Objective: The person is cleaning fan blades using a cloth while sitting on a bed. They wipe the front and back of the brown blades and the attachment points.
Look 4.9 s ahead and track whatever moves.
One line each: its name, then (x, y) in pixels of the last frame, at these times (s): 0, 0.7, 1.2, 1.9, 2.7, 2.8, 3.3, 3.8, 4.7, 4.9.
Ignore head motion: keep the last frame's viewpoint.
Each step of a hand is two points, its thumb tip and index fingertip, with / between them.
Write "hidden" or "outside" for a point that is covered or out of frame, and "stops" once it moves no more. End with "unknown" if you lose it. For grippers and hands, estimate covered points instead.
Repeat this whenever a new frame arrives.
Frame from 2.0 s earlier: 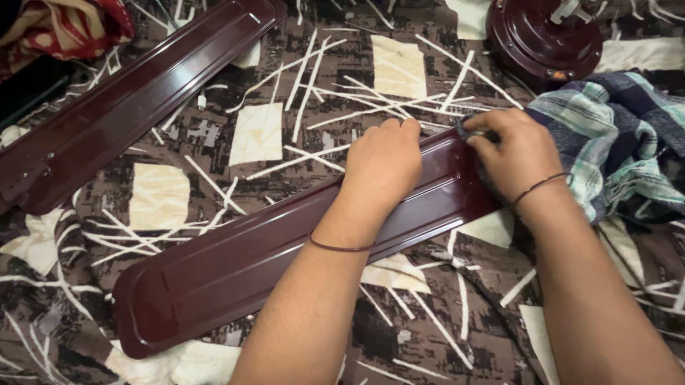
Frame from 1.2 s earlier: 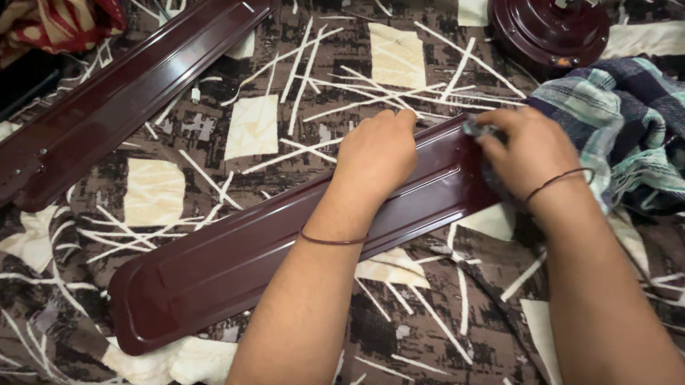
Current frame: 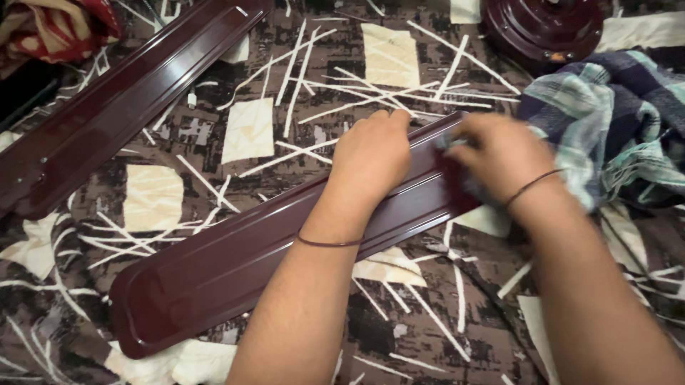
glossy brown fan blade: (304, 238) (302, 239) (303, 239) (305, 235) (308, 211) (307, 211) (305, 207) (313, 209) stops
navy and teal plaid cloth: (599, 126) (597, 128) (608, 127) (600, 131) (624, 131) (621, 131) (601, 135) (588, 140) (606, 127) (587, 135)
left hand: (396, 137)/(398, 128) (398, 135)/(398, 129) (423, 146)/(400, 130) (420, 167)/(385, 144) (399, 115)/(365, 103) (399, 115)/(365, 101) (400, 117)/(366, 102) (409, 123)/(379, 108) (413, 128)/(382, 102) (410, 129)/(381, 104)
right hand: (452, 152)/(454, 137) (462, 146)/(467, 135) (495, 122)/(505, 111) (461, 186)/(468, 180) (481, 130)/(482, 122) (476, 131)/(476, 124) (439, 162)/(442, 154) (417, 220)/(417, 199) (494, 159)/(472, 136) (421, 193)/(409, 176)

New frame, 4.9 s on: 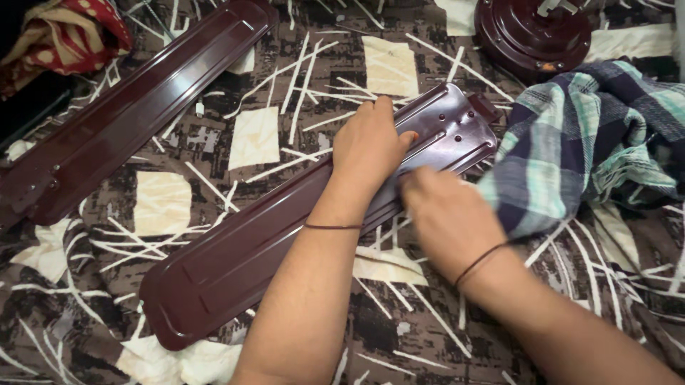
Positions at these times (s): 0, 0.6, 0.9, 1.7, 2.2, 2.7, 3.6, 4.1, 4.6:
glossy brown fan blade: (320, 212) (319, 212) (315, 213) (331, 215) (329, 214) (329, 219) (337, 211) (345, 207) (343, 206)
navy and teal plaid cloth: (583, 141) (578, 140) (587, 139) (620, 139) (615, 144) (610, 142) (601, 132) stops
left hand: (414, 137)/(386, 113) (410, 134)/(386, 113) (408, 132)/(385, 112) (402, 125)/(387, 125) (402, 129)/(387, 121) (384, 128)/(387, 127) (383, 135)/(370, 137) (388, 126)/(376, 138) (403, 158)/(377, 143)
right hand: (426, 198)/(414, 181) (435, 188)/(411, 162) (448, 173)/(428, 149) (454, 140)/(458, 132) (465, 117)/(472, 107) (431, 153)/(425, 140) (479, 140)/(455, 101) (475, 150)/(441, 119) (462, 165)/(426, 140)

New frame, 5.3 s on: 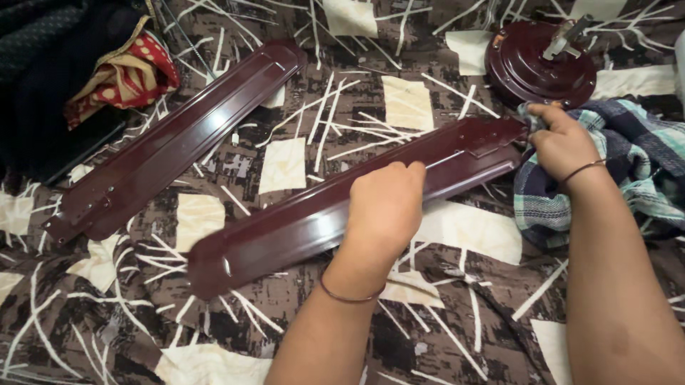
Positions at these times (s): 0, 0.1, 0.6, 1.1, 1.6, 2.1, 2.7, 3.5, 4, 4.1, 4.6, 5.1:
glossy brown fan blade: (359, 203) (348, 210) (309, 226) (306, 226) (308, 226) (312, 229) stops
navy and teal plaid cloth: (616, 166) (616, 167) (610, 163) (605, 160) (598, 158) (600, 159) (600, 157) (592, 157) stops
left hand: (411, 187)/(412, 181) (441, 206)/(419, 182) (441, 222)/(420, 137) (437, 220)/(413, 136) (436, 226)/(419, 137) (425, 212)/(387, 155) (433, 214)/(394, 159) stops
right hand: (533, 136)/(529, 109) (529, 149)/(511, 124) (484, 150)/(478, 138) (481, 157)/(483, 151) (469, 166)/(470, 159) (461, 160)/(460, 152) (434, 191)/(432, 177) (453, 175)/(455, 165) (445, 172)/(453, 164) (438, 169)/(446, 155) (442, 176)/(453, 164) (468, 195)/(478, 184)

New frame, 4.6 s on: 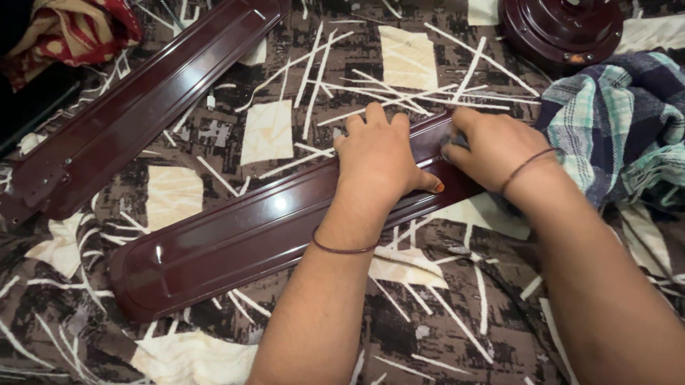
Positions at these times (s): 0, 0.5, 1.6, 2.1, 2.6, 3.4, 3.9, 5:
glossy brown fan blade: (304, 214) (305, 214) (306, 215) (305, 224) (310, 225) (314, 229) (314, 234) (312, 235)
navy and teal plaid cloth: (612, 126) (616, 124) (632, 122) (621, 126) (642, 125) (641, 129) (647, 131) (634, 132)
left hand: (439, 191)/(397, 129) (441, 193)/(397, 128) (442, 193)/(399, 130) (441, 195)/(399, 126) (442, 195)/(395, 133) (441, 176)/(397, 131) stops
right hand: (449, 148)/(462, 135) (476, 170)/(487, 157) (506, 146)/(524, 131) (505, 123)/(500, 110) (504, 139)/(516, 126) (495, 153)/(495, 132) (493, 112)/(496, 98) (468, 157)/(466, 146)

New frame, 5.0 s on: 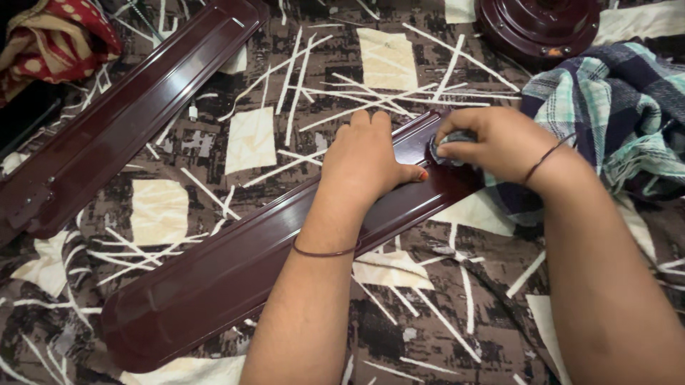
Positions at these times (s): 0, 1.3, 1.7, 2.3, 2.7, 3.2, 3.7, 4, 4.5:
navy and teal plaid cloth: (604, 122) (604, 117) (604, 119) (583, 120) (594, 121) (583, 121) (580, 122) (577, 119) (574, 121)
left hand: (422, 178)/(380, 124) (423, 178)/(381, 124) (420, 180)/(379, 126) (419, 193)/(384, 133) stops
right hand: (446, 154)/(445, 143) (467, 164)/(474, 147) (457, 140)/(457, 127) (426, 157)/(400, 138) (436, 153)/(411, 136) (436, 147)/(411, 135) (434, 143)/(412, 134) (454, 125)/(434, 118) (439, 134)/(431, 125)

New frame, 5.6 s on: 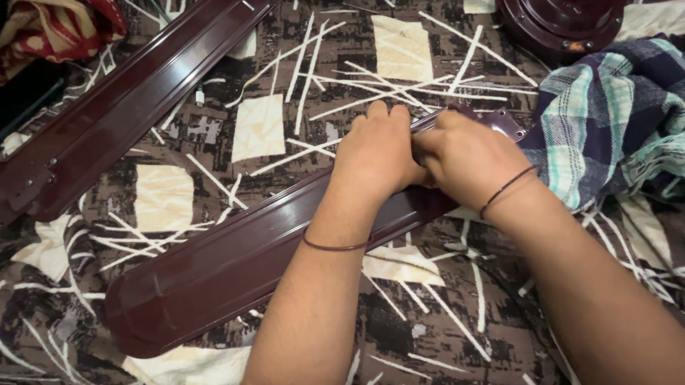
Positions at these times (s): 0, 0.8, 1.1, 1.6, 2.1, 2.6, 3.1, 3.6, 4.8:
glossy brown fan blade: (305, 230) (311, 225) (310, 227) (312, 226) (313, 224) (300, 222) (297, 219) (293, 223) (296, 225)
left hand: (429, 180)/(400, 124) (437, 186)/(402, 121) (436, 187)/(402, 123) (438, 184)/(403, 123) (439, 184)/(404, 123) (427, 171)/(388, 108) (417, 164)/(377, 104) (419, 167)/(377, 108) (419, 166)/(377, 112)
right hand: (433, 157)/(426, 152) (504, 110)/(479, 100) (464, 134)/(441, 130) (454, 116)/(461, 109) (450, 128)/(460, 121) (451, 144)/(461, 133) (436, 139)/(443, 127) (455, 146)/(465, 135) (480, 155)/(492, 144)

